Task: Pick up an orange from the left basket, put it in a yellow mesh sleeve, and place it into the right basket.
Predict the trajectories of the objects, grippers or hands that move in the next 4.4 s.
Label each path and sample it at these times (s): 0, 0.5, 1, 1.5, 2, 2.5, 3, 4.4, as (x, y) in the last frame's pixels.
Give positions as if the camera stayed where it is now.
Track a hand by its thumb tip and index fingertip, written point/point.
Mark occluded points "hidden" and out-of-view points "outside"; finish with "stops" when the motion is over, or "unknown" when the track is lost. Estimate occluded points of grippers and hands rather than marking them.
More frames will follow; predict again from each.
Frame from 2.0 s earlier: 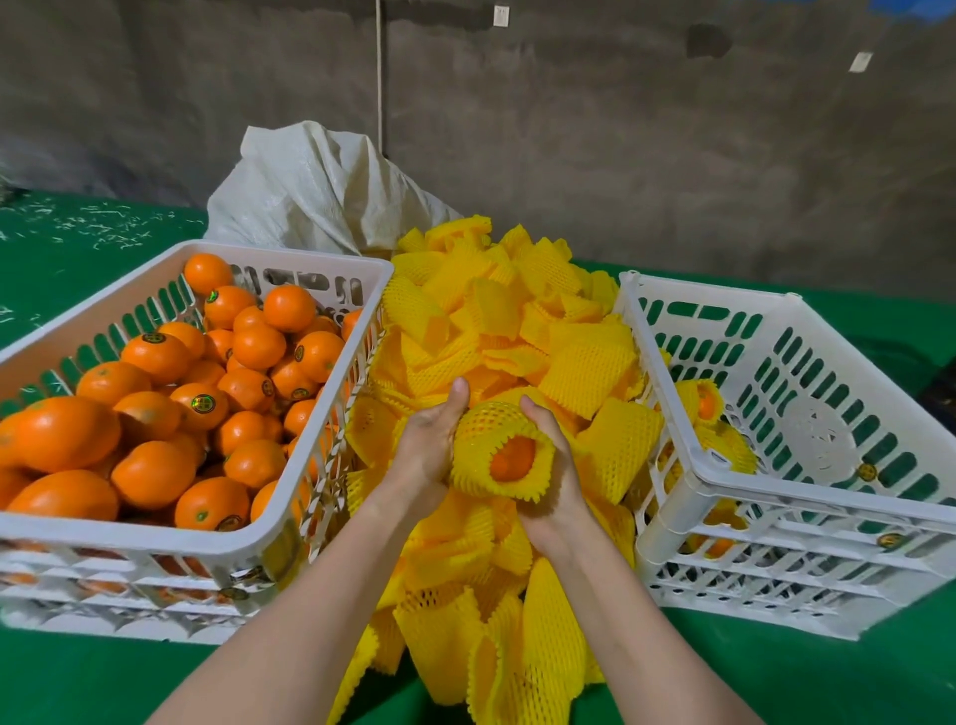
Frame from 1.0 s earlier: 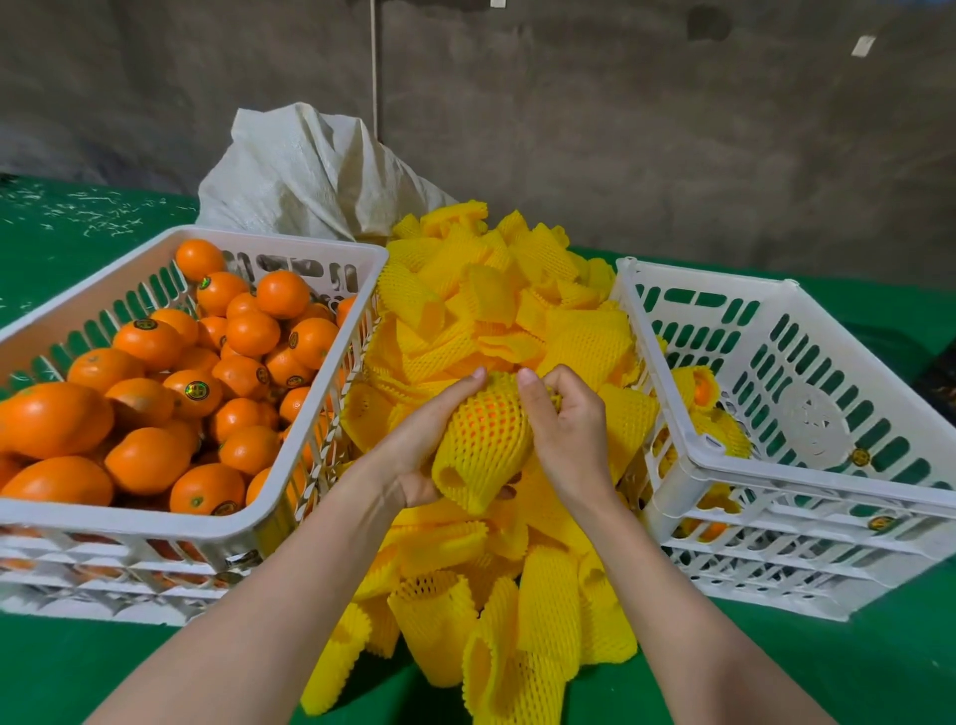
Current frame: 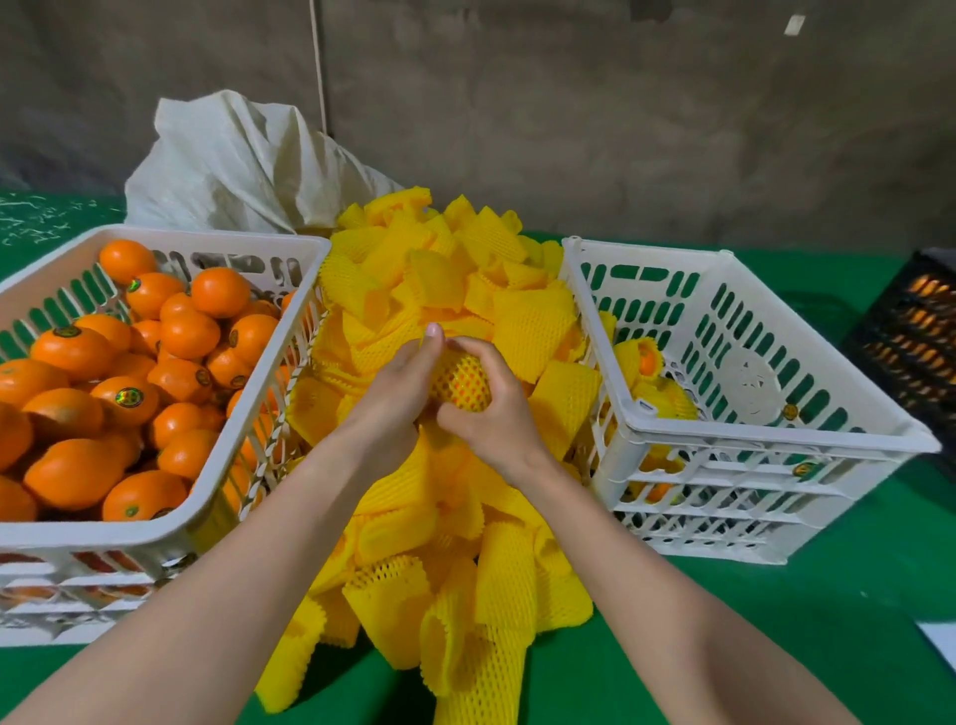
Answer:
orange: (463, 381) (691, 331) hidden hidden hidden hidden hidden hidden
yellow mesh sleeve: (462, 380) (687, 327) (655, 397) hidden hidden hidden hidden hidden
orange: (145, 498) (145, 498) (145, 498) (145, 498) (145, 498) (145, 498) (152, 498) (383, 356)
yellow mesh sleeve: hidden hidden hidden (463, 384) (425, 376) (315, 348) (301, 389) (403, 413)
left hand: (445, 331)/(442, 327) (595, 372)/(620, 361) (610, 402)/(642, 387) (423, 331)/(447, 329) (402, 363)/(398, 363) (237, 345)/(253, 342) (167, 503)/(192, 469) (384, 344)/(395, 323)
right hand: (437, 407)/(445, 344) (664, 349)/(679, 316) (670, 427)/(652, 362) (467, 380)/(496, 347) (418, 370)/(427, 316) (363, 329)/(369, 318) (344, 354)/(344, 344) (433, 356)/(422, 344)

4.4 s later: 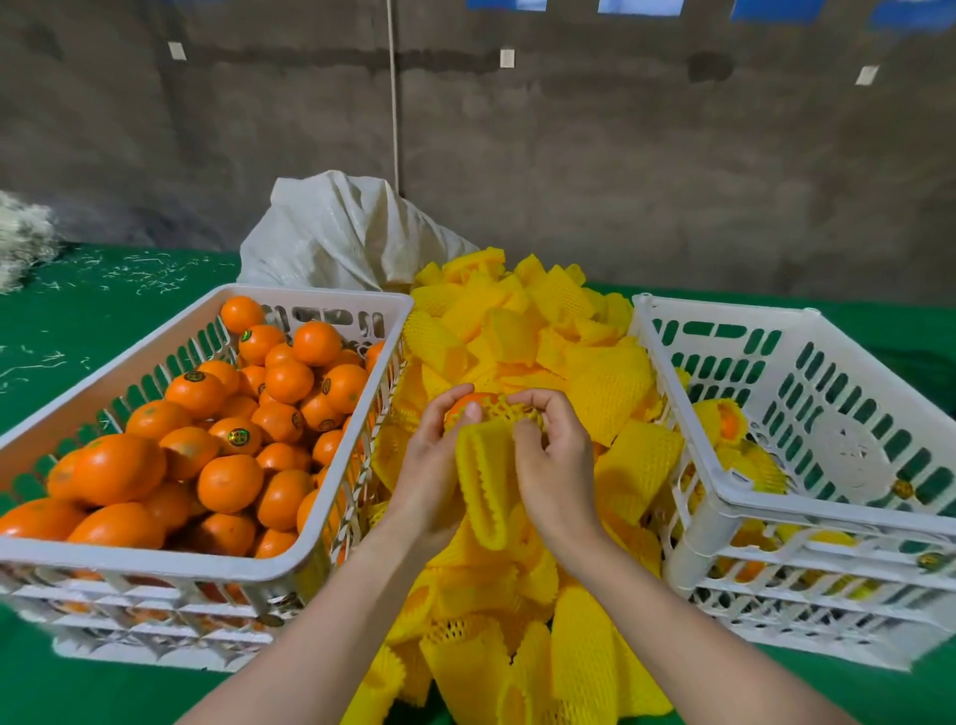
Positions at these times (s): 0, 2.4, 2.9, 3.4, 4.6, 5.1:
orange: (475, 416) (502, 460) (509, 445) (693, 364) hidden hidden
yellow mesh sleeve: (490, 471) (502, 463) (505, 437) (689, 354) hidden hidden
right hand: (519, 416)/(510, 404) (535, 397)/(546, 435) (490, 459)/(514, 399) (646, 371)/(687, 331) (613, 414)/(604, 394) (460, 475)/(467, 456)

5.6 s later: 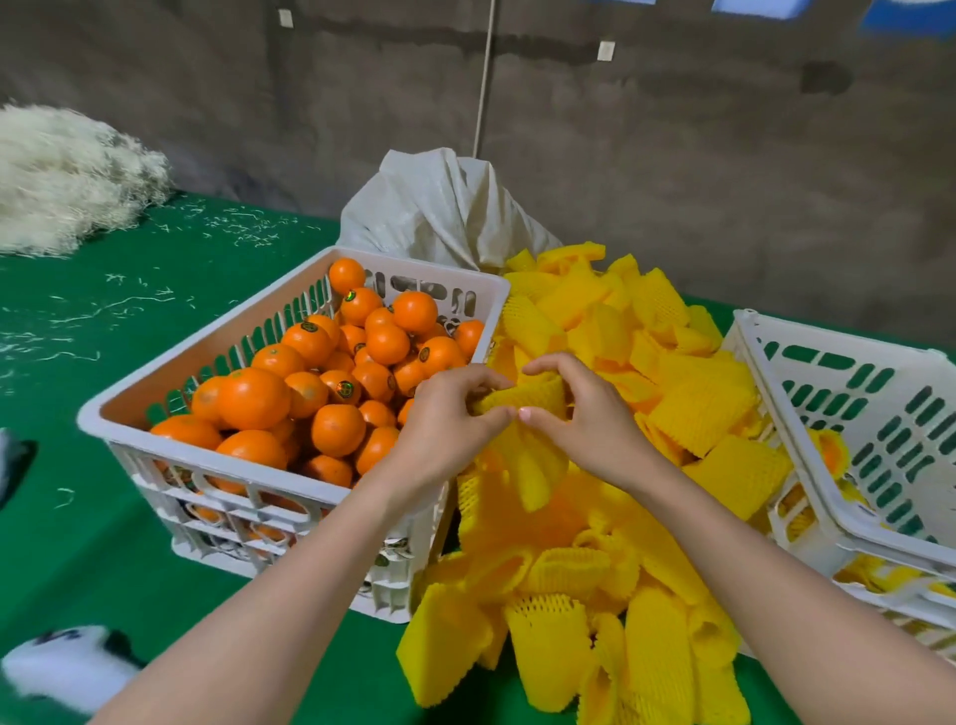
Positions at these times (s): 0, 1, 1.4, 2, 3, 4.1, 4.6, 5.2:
orange: (252, 399) (412, 344) (532, 364) (617, 409) (601, 431) (622, 448) (623, 455) (635, 477)
yellow mesh sleeve: (527, 431) (477, 441) (566, 453) (612, 439) (605, 446) (618, 442) (616, 461) (628, 482)
left hand: (514, 399)/(514, 382) (430, 344)/(402, 323) (552, 375)/(528, 341) (585, 374)/(592, 372) (580, 365)/(582, 390) (575, 389)/(622, 432) (617, 401)/(640, 429) (645, 416)/(647, 444)
right hand: (513, 409)/(519, 364) (456, 399)/(447, 382) (560, 400)/(565, 395) (661, 368)/(646, 380) (609, 368)/(589, 375) (633, 401)/(619, 415) (655, 399)/(662, 438) (668, 426)/(675, 398)

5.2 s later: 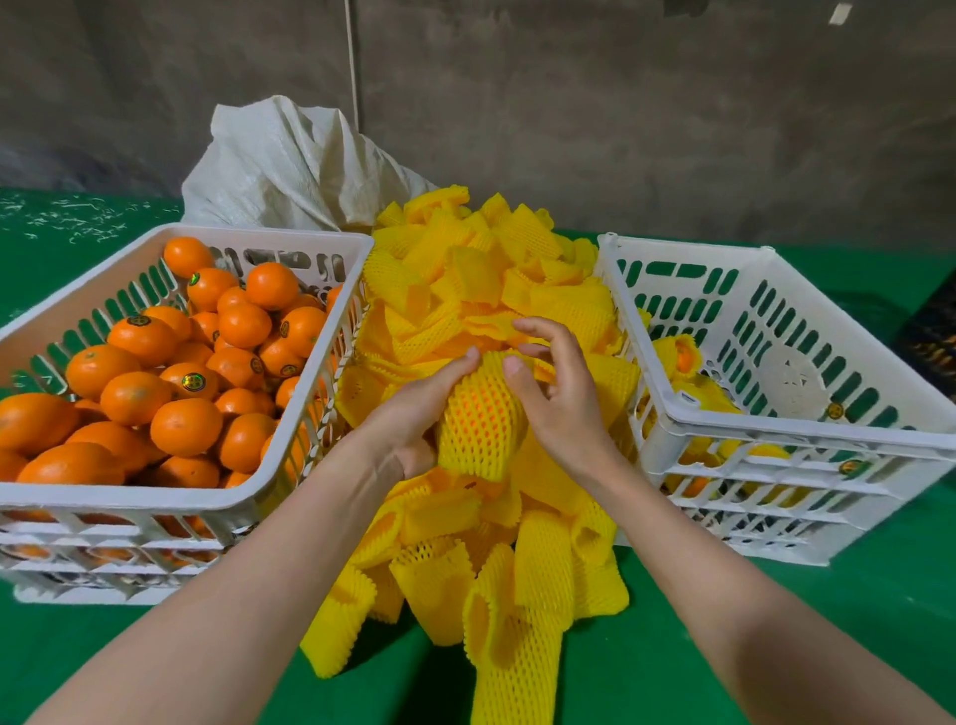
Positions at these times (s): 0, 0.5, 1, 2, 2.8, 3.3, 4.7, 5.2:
orange: (482, 411) (617, 323) (756, 386) (784, 404) stops
yellow mesh sleeve: (481, 417) (611, 324) (752, 388) (776, 403) stops
orange: (185, 426) (185, 426) (185, 426) (185, 426) (185, 426) (211, 428) (402, 362) (411, 347)
yellow mesh sleeve: hidden hidden hidden (464, 428) (340, 374) (291, 367) (470, 387) (424, 413)
left hand: (487, 350)/(498, 377) (538, 284)/(581, 290) (693, 377)/(668, 397) (387, 386)/(411, 364) (341, 366)/(323, 382) (198, 446)/(206, 389) (412, 334)/(409, 312) (405, 334)/(406, 319)
right hand: (501, 355)/(507, 326) (580, 328)/(616, 281) (743, 400)/(742, 361) (471, 427)/(490, 398) (333, 351)/(353, 334) (304, 322)/(292, 309) (442, 333)/(431, 329) (423, 342)/(424, 350)

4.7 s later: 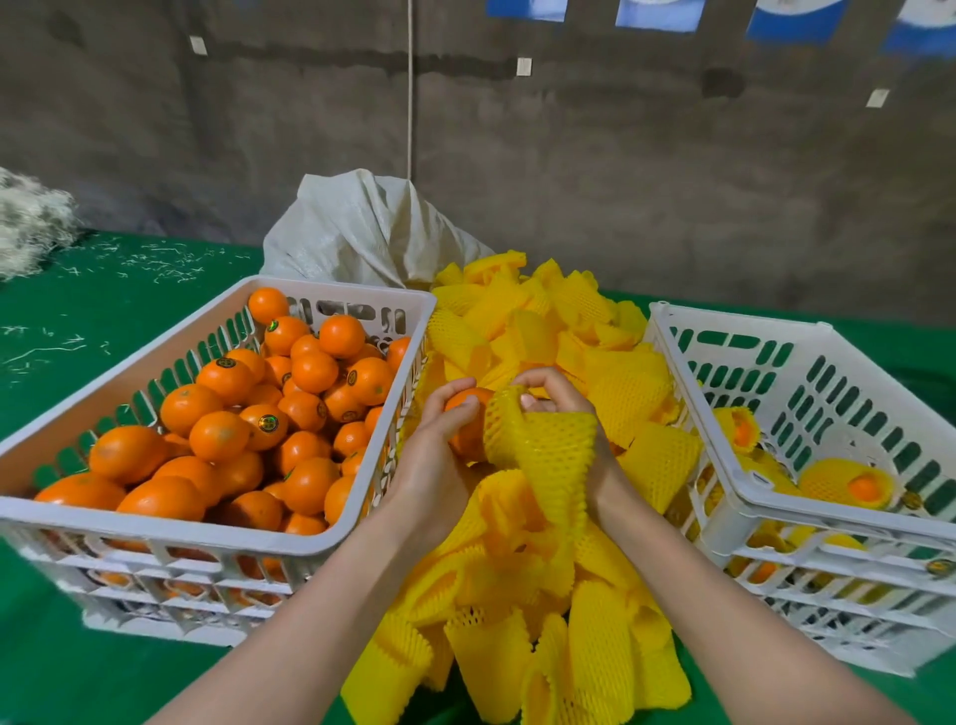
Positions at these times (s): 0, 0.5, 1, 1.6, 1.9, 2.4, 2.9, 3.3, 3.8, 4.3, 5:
orange: (472, 422) (481, 407) (510, 423) (516, 427) (508, 438) (524, 453) (533, 470) (526, 476) (529, 456) (717, 382) (751, 409)
yellow mesh sleeve: (544, 453) (496, 475) (515, 424) (535, 425) (512, 457) (517, 453) (533, 463) (525, 479) (528, 448) (709, 374) (748, 406)
left hand: (493, 399)/(487, 377) (482, 397)/(479, 381) (464, 367)/(512, 379) (480, 373)/(517, 391) (472, 391)/(481, 448) (472, 409)/(484, 473) (493, 415)/(517, 449) (527, 428)/(555, 460) (536, 420)/(552, 424) (672, 393)/(687, 391) (728, 443)/(752, 449)
right hand: (517, 398)/(510, 395) (503, 407)/(506, 416) (551, 378)/(545, 391) (549, 401)/(523, 406) (537, 394)/(506, 422) (535, 402)/(514, 417) (539, 416)/(527, 450) (544, 427)/(539, 435) (552, 444)/(573, 398) (698, 392)/(735, 348) (744, 419)/(736, 373)

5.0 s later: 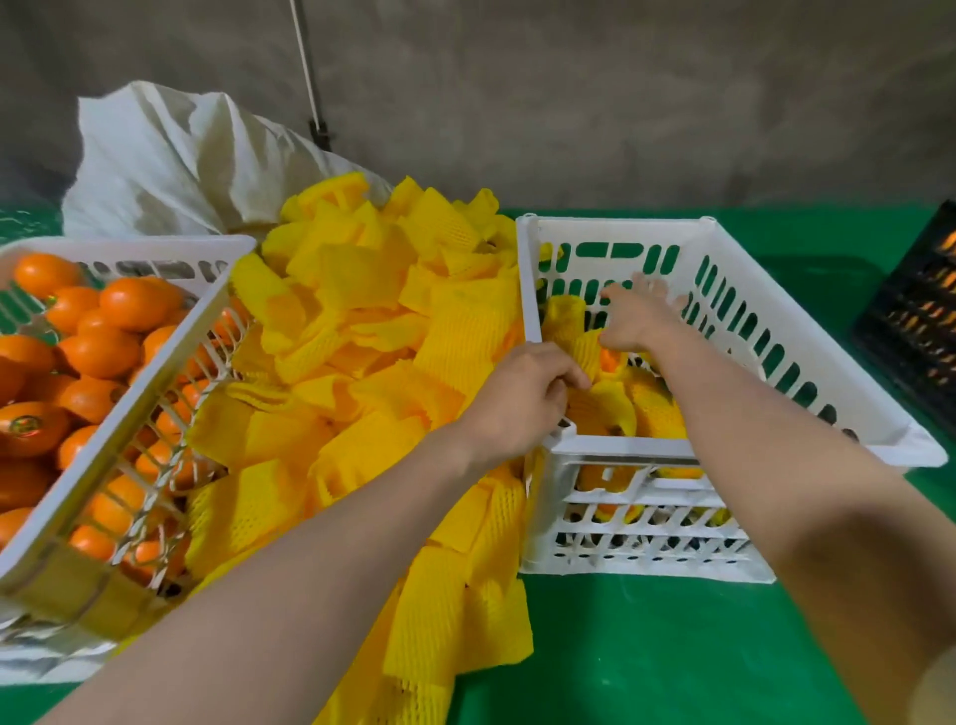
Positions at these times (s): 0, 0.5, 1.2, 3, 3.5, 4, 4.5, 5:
orange: (615, 328) (650, 336) stops
yellow mesh sleeve: (613, 326) (650, 336) stops
orange: (28, 507) (28, 507) (28, 507) (47, 406) (122, 343) (225, 389) (204, 423) (232, 435)
yellow mesh sleeve: hidden (464, 310) (207, 365) (132, 391) (209, 450) (259, 497) (305, 448) (249, 463)
left hand: (548, 379)/(578, 382) (397, 387)/(423, 370) (197, 372)/(176, 373) (79, 422)/(69, 371) (105, 342)/(196, 348) (232, 369)/(254, 341) (245, 441)/(257, 365) (214, 370)/(285, 383)
right hand: (611, 340)/(606, 289) (456, 324)/(463, 291) (208, 340)/(221, 281) (140, 314)/(82, 311) (191, 369)/(150, 357) (231, 428)/(201, 424) (292, 388)/(267, 384) (251, 389)/(249, 411)

